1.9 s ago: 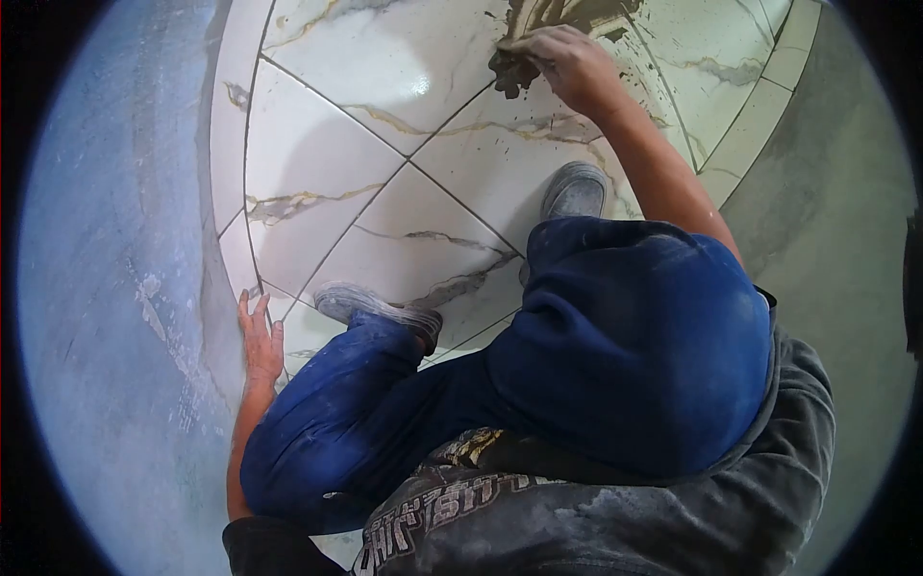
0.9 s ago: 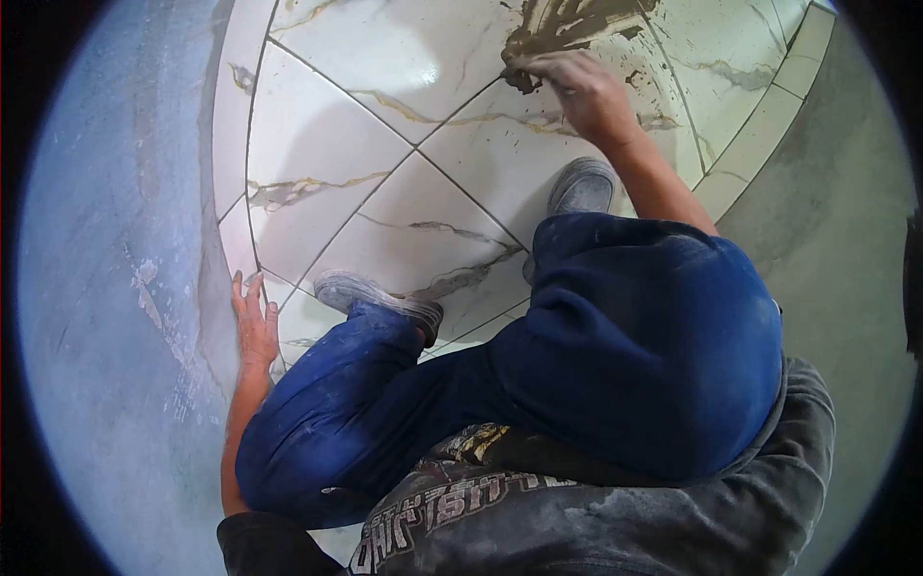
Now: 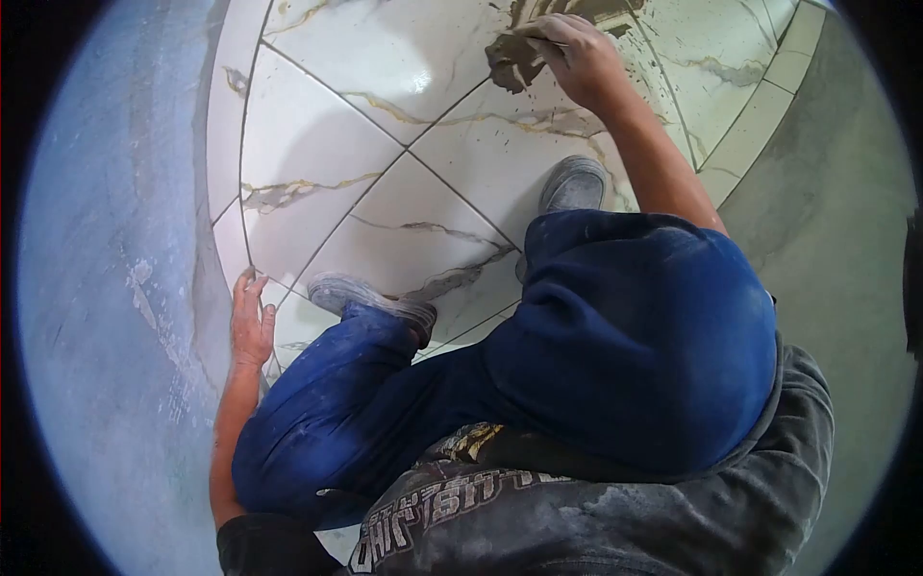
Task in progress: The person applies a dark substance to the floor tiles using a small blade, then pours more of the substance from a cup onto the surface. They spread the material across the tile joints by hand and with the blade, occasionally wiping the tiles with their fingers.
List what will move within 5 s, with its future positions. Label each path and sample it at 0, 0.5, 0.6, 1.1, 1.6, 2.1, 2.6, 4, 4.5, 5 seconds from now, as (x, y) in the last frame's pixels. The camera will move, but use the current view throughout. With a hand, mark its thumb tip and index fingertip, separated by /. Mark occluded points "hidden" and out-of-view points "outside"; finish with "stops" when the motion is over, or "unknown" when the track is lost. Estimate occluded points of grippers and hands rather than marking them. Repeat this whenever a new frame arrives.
small flat grout blade: (534, 40) (704, 151) (729, 213) (686, 321) (677, 340) (615, 188) (510, 60) (694, 266) (661, 285) (666, 290)
left hand: (271, 303)/(263, 279) outside outside (576, 4)/(544, 14) (548, 10)/(517, 17) outside/(445, 29) (308, 74)/(314, 108) outside/(558, 16) outside/(551, 21) outside/(519, 11)
right hand: (536, 41)/(533, 33) (716, 169)/(710, 147) (732, 228)/(731, 207) (686, 331)/(688, 321) (684, 357)/(689, 343) (613, 195)/(608, 180) (517, 62)/(510, 54) (691, 281)/(694, 270) (663, 290)/(667, 285) (661, 294)/(664, 286)

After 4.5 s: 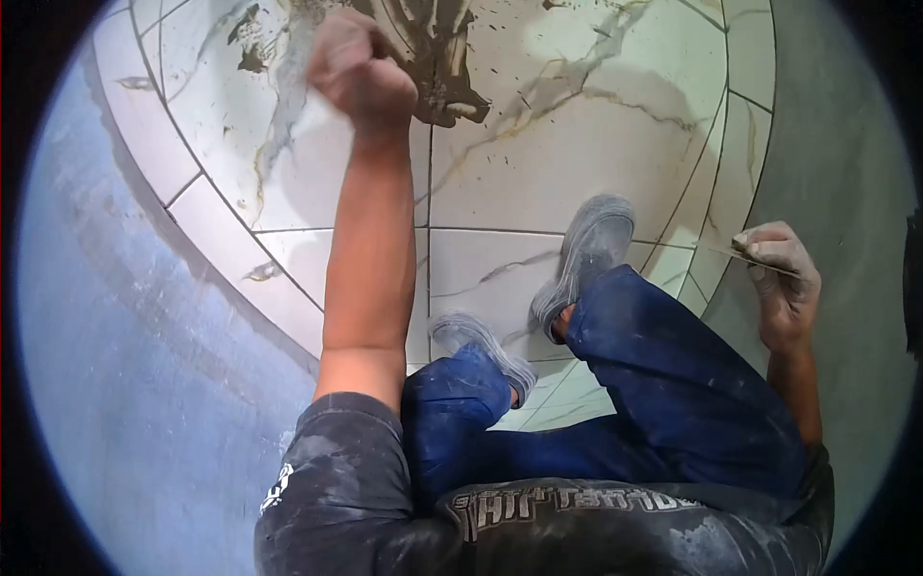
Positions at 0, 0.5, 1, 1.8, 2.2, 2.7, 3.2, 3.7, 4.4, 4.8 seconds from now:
small flat grout blade: (743, 256) (755, 253) (537, 123) outside outside outside outside outside (754, 153) (780, 225)
left hand: (348, 40)/(377, 63) (362, 36)/(369, 60) (285, 149)/(312, 174) (291, 192)/(261, 177) (344, 187)/(260, 197) (376, 188)/(275, 181) unknown
right hand: (748, 263)/(751, 254) (751, 260)/(751, 250) (552, 130)/(533, 125) outside outside outside outside outside (776, 162)/(767, 142) (786, 244)/(785, 230)

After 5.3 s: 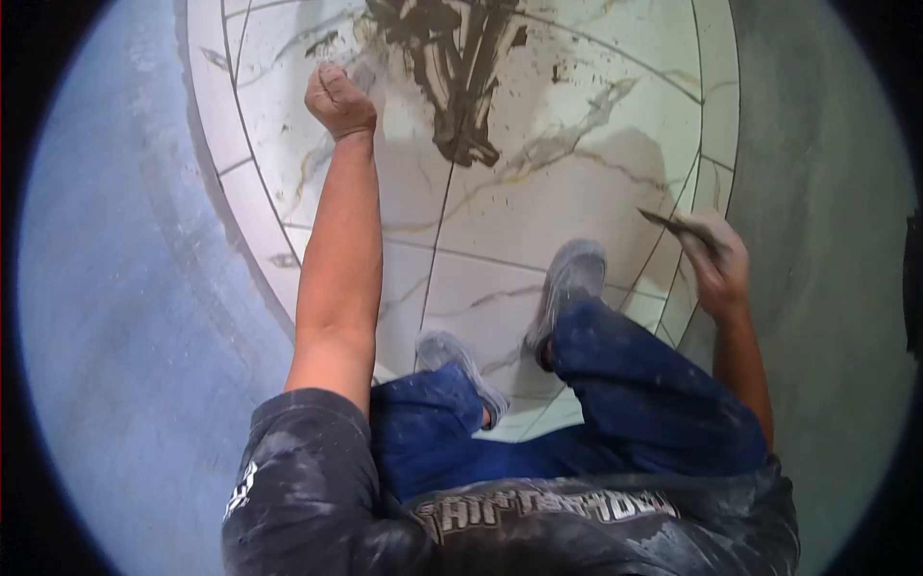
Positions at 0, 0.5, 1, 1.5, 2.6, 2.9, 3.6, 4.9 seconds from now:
small flat grout blade: (669, 225) (453, 153) (453, 171) (454, 168) (463, 187) (451, 169) (461, 137) outside
left hand: (333, 65)/(348, 79) (327, 220)/(305, 203) (396, 234)/(345, 194) (395, 239)/(344, 193) unknown
right hand: (684, 236)/(678, 221) (461, 147)/(453, 146) (474, 174)/(455, 174) (485, 183)/(462, 176) (493, 197)/(470, 193) (487, 168)/(459, 169) (494, 132)/(466, 134) outside

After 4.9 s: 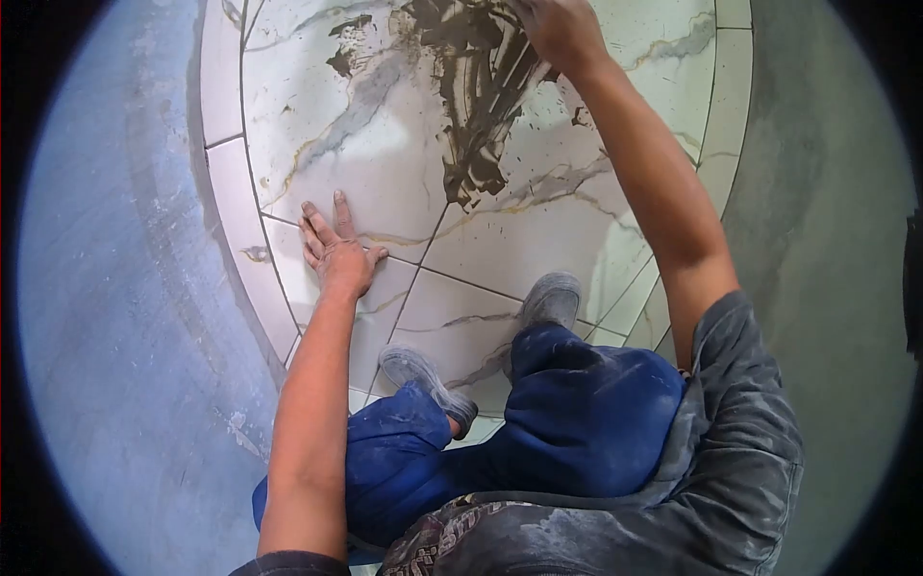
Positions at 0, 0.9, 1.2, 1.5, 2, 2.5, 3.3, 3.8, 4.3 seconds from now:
small flat grout blade: (516, 12) (482, 109) (527, 74) (499, 126) (483, 203) (480, 123) (464, 218) (444, 191) (670, 277)
left hand: (379, 252)/(334, 193) (396, 257)/(333, 192) (395, 257)/(334, 192) (396, 256)/(334, 191) (396, 256)/(334, 192) (395, 255)/(335, 192) (396, 256)/(334, 191) (396, 255)/(334, 191) (362, 142)/(377, 157)
right hand: (518, 4)/outside (513, 100)/(485, 101) (541, 88)/(526, 71) (509, 139)/(492, 125) (514, 199)/(497, 194) (500, 138)/(480, 126) (492, 236)/(471, 224) (469, 209)/(451, 201) (652, 264)/(646, 247)

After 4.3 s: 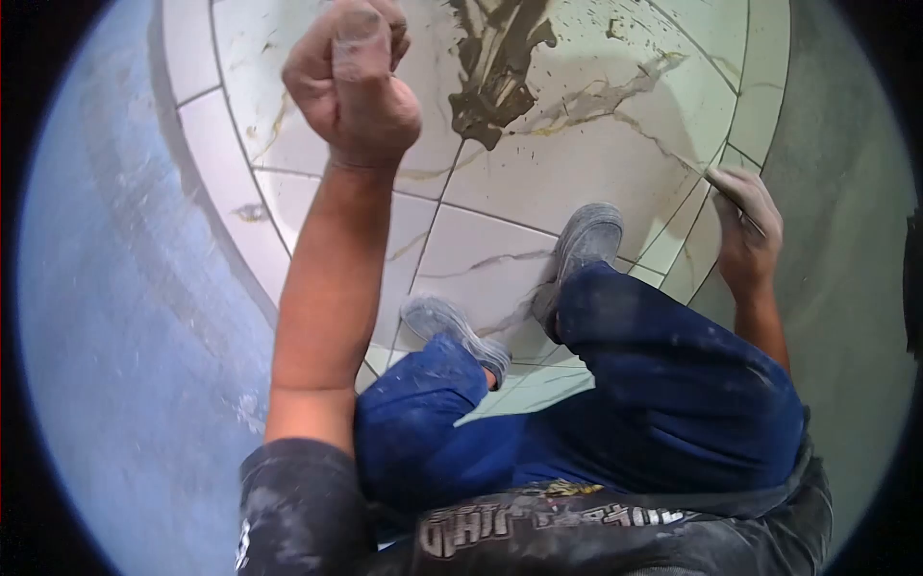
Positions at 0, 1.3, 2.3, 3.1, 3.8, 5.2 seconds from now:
small flat grout blade: (738, 210) (692, 105) outside outside outside outside
left hand: (354, 27)/(378, 53) (294, 36)/(297, 33) unknown
right hand: (717, 193)/(712, 173) (699, 125)/(693, 97) outside outside outside outside

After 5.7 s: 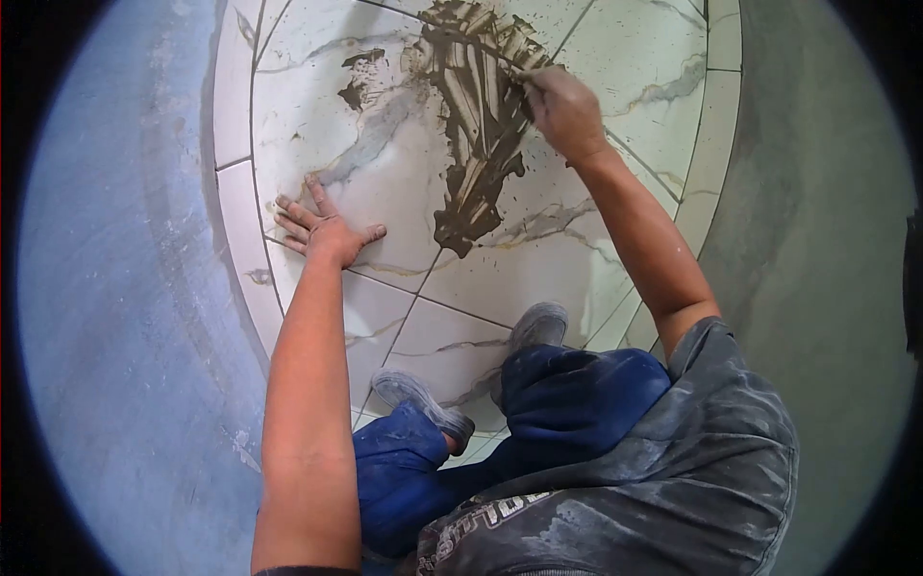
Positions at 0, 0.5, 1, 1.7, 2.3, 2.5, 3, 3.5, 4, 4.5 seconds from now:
small flat grout blade: (525, 81) (548, 81) (563, 88) (557, 107) (557, 121) (533, 126) (519, 147) (501, 223) (486, 208) (465, 245)
right hand: (531, 83)/(527, 76) (559, 91)/(554, 86) (564, 89)/(566, 78) (561, 109)/(565, 102) (556, 121)/(562, 115) (541, 130)/(545, 122) (529, 152)/(532, 143) (504, 221)/(503, 210) (485, 217)/(481, 208) (484, 263)/(475, 258)

